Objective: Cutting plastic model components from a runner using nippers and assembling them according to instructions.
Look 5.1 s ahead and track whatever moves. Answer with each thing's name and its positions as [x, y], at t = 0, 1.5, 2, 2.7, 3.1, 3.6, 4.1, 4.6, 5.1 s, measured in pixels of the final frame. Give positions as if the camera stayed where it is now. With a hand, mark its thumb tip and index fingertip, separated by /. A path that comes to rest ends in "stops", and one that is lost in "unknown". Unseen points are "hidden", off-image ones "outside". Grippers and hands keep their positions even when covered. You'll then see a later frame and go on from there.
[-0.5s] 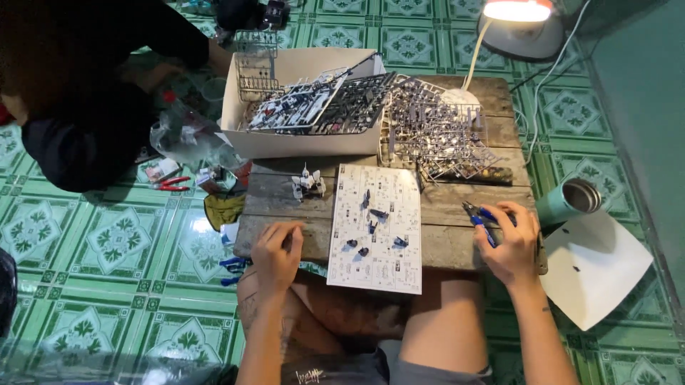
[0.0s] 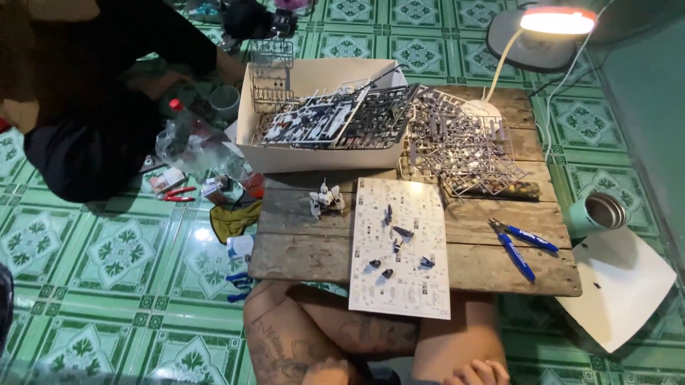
small wooden table: [407, 186] [407, 186] [410, 195] [414, 197] [419, 193] [414, 185] [415, 184] [412, 184] [405, 178]
left hand: [350, 369]/[342, 372] [271, 239]/[248, 224] [268, 223]/[260, 218] [261, 254]/[269, 234] [270, 234]/[261, 224] [269, 227]/[259, 225] [267, 234]/[260, 227] [262, 240]/[251, 237] [321, 266]/[326, 270]
right hand: [445, 380]/[451, 375] [577, 243]/[567, 227] [565, 247]/[564, 228] [574, 247]/[571, 228] [577, 247]/[575, 230] [575, 247]/[575, 233] [571, 247]/[576, 231] [568, 251]/[576, 232] [530, 268]/[524, 249]

